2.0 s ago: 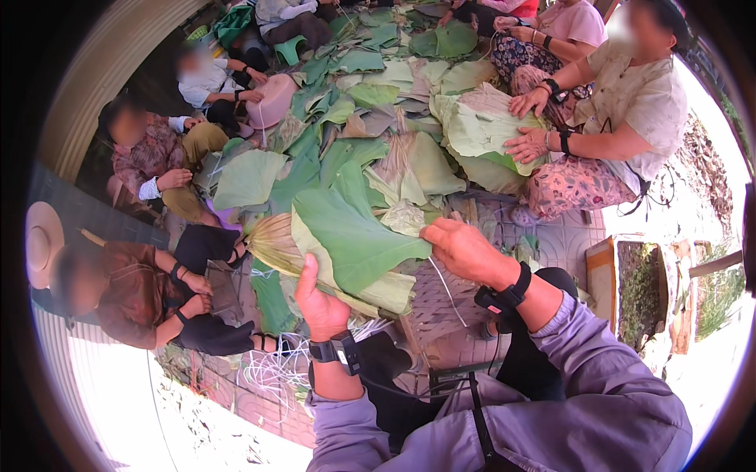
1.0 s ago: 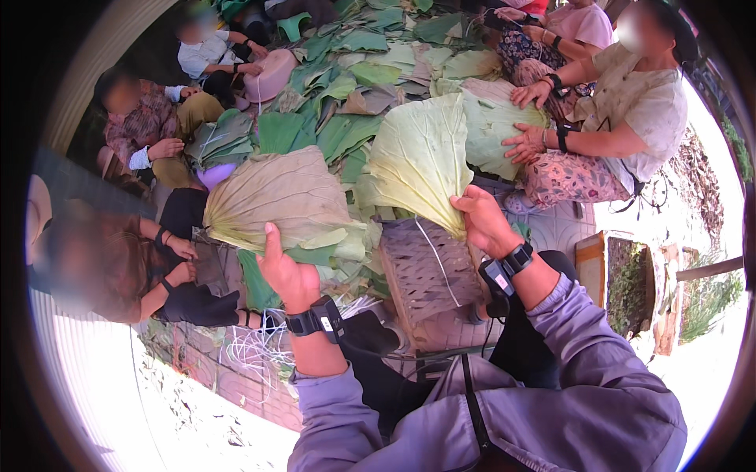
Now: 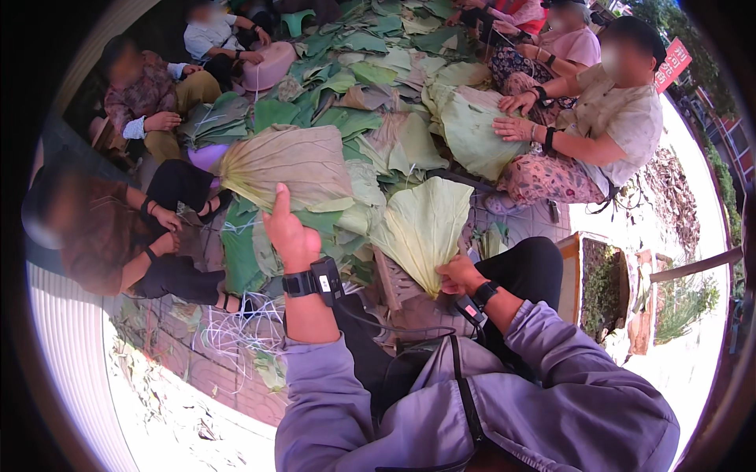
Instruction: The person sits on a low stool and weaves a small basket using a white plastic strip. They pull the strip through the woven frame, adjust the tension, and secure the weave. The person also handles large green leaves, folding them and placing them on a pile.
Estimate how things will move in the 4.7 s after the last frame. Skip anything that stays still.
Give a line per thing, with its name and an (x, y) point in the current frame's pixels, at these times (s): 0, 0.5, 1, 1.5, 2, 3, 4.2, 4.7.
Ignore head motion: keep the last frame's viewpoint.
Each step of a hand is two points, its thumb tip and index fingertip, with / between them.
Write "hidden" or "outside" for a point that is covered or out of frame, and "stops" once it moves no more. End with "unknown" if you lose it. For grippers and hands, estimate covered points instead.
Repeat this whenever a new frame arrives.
pale yellow-green folded lotus leaf: (423, 229) (427, 231) (428, 230) (467, 178) stops
brown dried lotus leaf: (289, 168) (301, 165) (298, 166) (376, 168) (464, 186) (448, 193) (404, 157) (388, 157)
green lotus leaf with pale underside: (360, 198) (385, 174) (375, 197) (359, 193) (409, 183) (403, 194) (384, 220) (376, 211)
left hand: (282, 185)/(274, 177) (285, 183)/(275, 174) (287, 183)/(279, 173) (373, 203)/(366, 179) (417, 233)/(433, 209) (399, 198)/(398, 204) (354, 182)/(356, 180) (346, 183)/(347, 179)
right hand: (437, 268)/(440, 269) (436, 270)/(443, 276) (439, 282)/(449, 287) (434, 221)/(433, 228) (464, 175)/(438, 183) (451, 202)/(436, 195) (420, 255)/(413, 206) (421, 216)/(417, 201)

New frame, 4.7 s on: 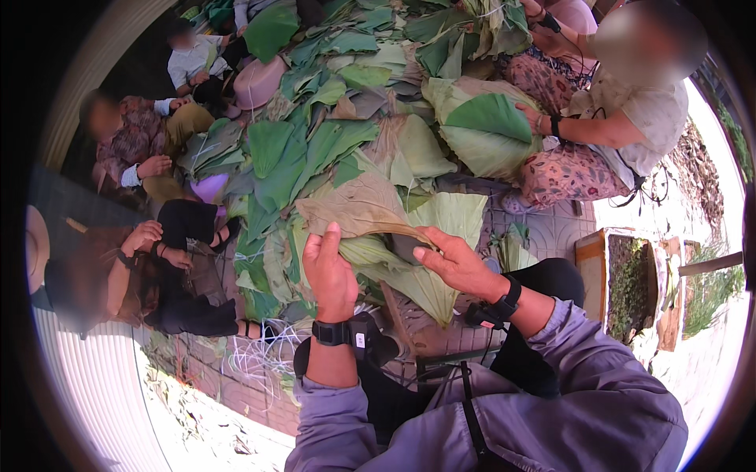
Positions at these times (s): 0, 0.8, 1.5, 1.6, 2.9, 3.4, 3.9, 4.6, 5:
brown dried lotus leaf: (359, 210) (383, 230) (388, 261) (392, 262) (427, 241) (427, 241) (427, 241) (427, 241) (379, 298)
green lotus leaf with pale underside: (369, 253) (313, 242) (323, 197) (334, 192) (384, 236) (379, 234) (383, 233) (382, 236) (388, 232)
left hand: (332, 227)/(333, 221) (346, 256)/(337, 254) (324, 236)/(308, 231) (328, 235)/(315, 230) (421, 300)/(415, 283) (426, 302)/(419, 273) (432, 309)/(434, 284) (444, 326)/(440, 311) (436, 321)/(434, 301)
right hand: (416, 256)/(413, 236) (438, 266)/(434, 260) (442, 289)/(440, 286) (445, 292)/(443, 289) (449, 287)/(449, 283) (423, 270)/(430, 270) (418, 259)/(422, 267) (424, 267)/(428, 268) (432, 264)/(427, 263)

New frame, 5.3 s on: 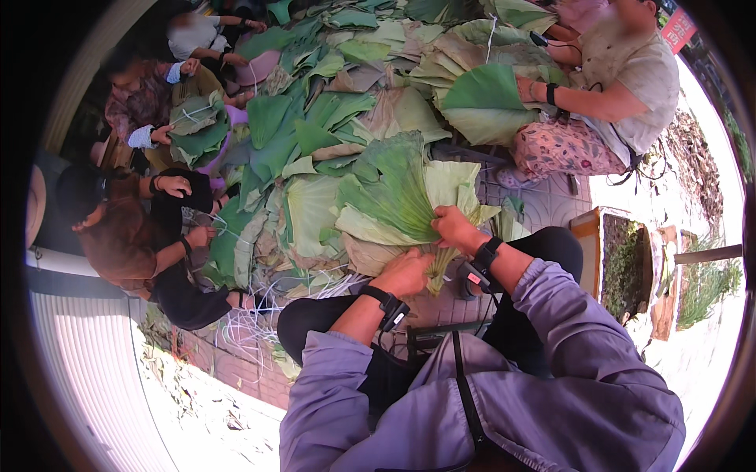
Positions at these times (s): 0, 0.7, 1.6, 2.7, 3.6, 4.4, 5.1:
brown dried lotus leaf: (376, 254) (397, 242) (372, 258) (357, 274) (387, 297) stops
green lotus leaf with pale underside: (390, 192) (423, 170) (401, 214) (391, 216) (402, 215) (406, 218) (416, 219)
left hand: (426, 280)/(431, 256) (430, 274)/(424, 251) (423, 270)/(417, 256) (398, 249)/(394, 250) (414, 266)/(404, 246) (419, 270)/(409, 247) (424, 270)/(413, 246)
right hand: (432, 222)/(428, 222) (465, 182)/(463, 177) (436, 261)/(430, 255) (443, 276)/(431, 261) (434, 272)/(426, 258) (462, 222)/(463, 210) (482, 205)/(483, 200)

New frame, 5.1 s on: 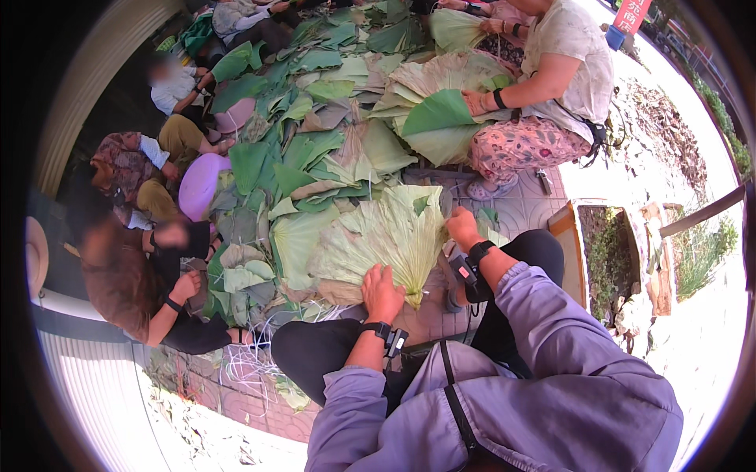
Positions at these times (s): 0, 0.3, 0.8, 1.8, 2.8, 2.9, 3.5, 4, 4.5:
right hand: (449, 219)/(450, 214) (431, 222)/(430, 220) (406, 240)/(415, 240) (418, 223)/(426, 217) (438, 210)/(441, 209) (415, 227)/(416, 227) (399, 280)/(402, 272) stops

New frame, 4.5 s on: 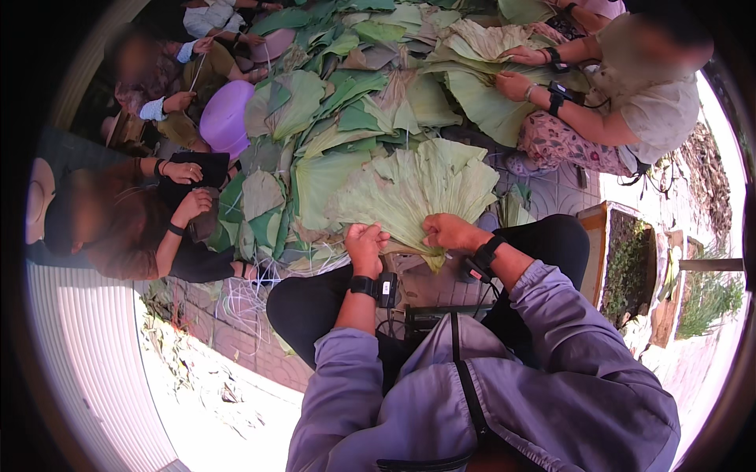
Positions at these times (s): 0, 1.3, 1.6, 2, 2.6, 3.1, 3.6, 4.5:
left hand: (377, 222)/(370, 228) (350, 229)/(343, 230) (366, 221)/(349, 215) (391, 228)/(380, 220) (373, 219)/(361, 214) (380, 200)/(376, 193) (389, 210)/(380, 203) (419, 238)/(414, 225)
right hand: (425, 243)/(431, 234) (425, 242)/(431, 234) (427, 242)/(432, 234) (427, 240)/(429, 229) (433, 210)/(432, 196) (441, 195)/(438, 181) (440, 191)/(438, 176) (437, 207)/(436, 191)

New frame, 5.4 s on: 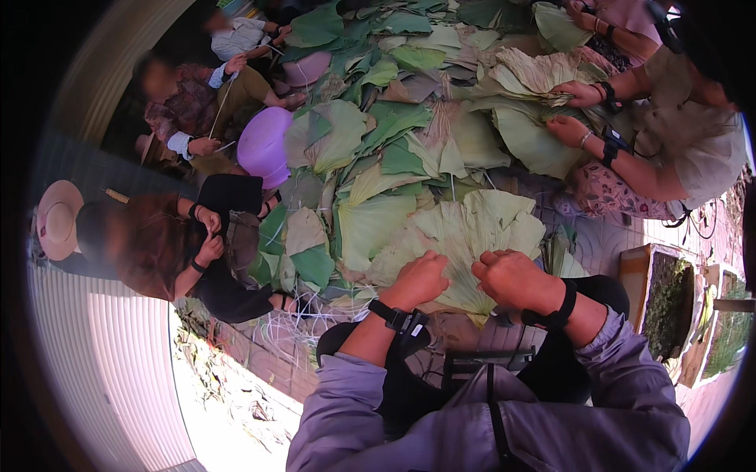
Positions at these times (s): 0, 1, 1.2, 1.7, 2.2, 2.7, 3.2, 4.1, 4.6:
left hand: (448, 283)/(443, 263) (401, 228)/(392, 223) (398, 227)/(389, 223) (360, 226)/(352, 232) (353, 224)/(336, 226) (353, 221)/(350, 224) (358, 214)/(354, 212) (357, 222)/(346, 223) (356, 220)/(351, 221)

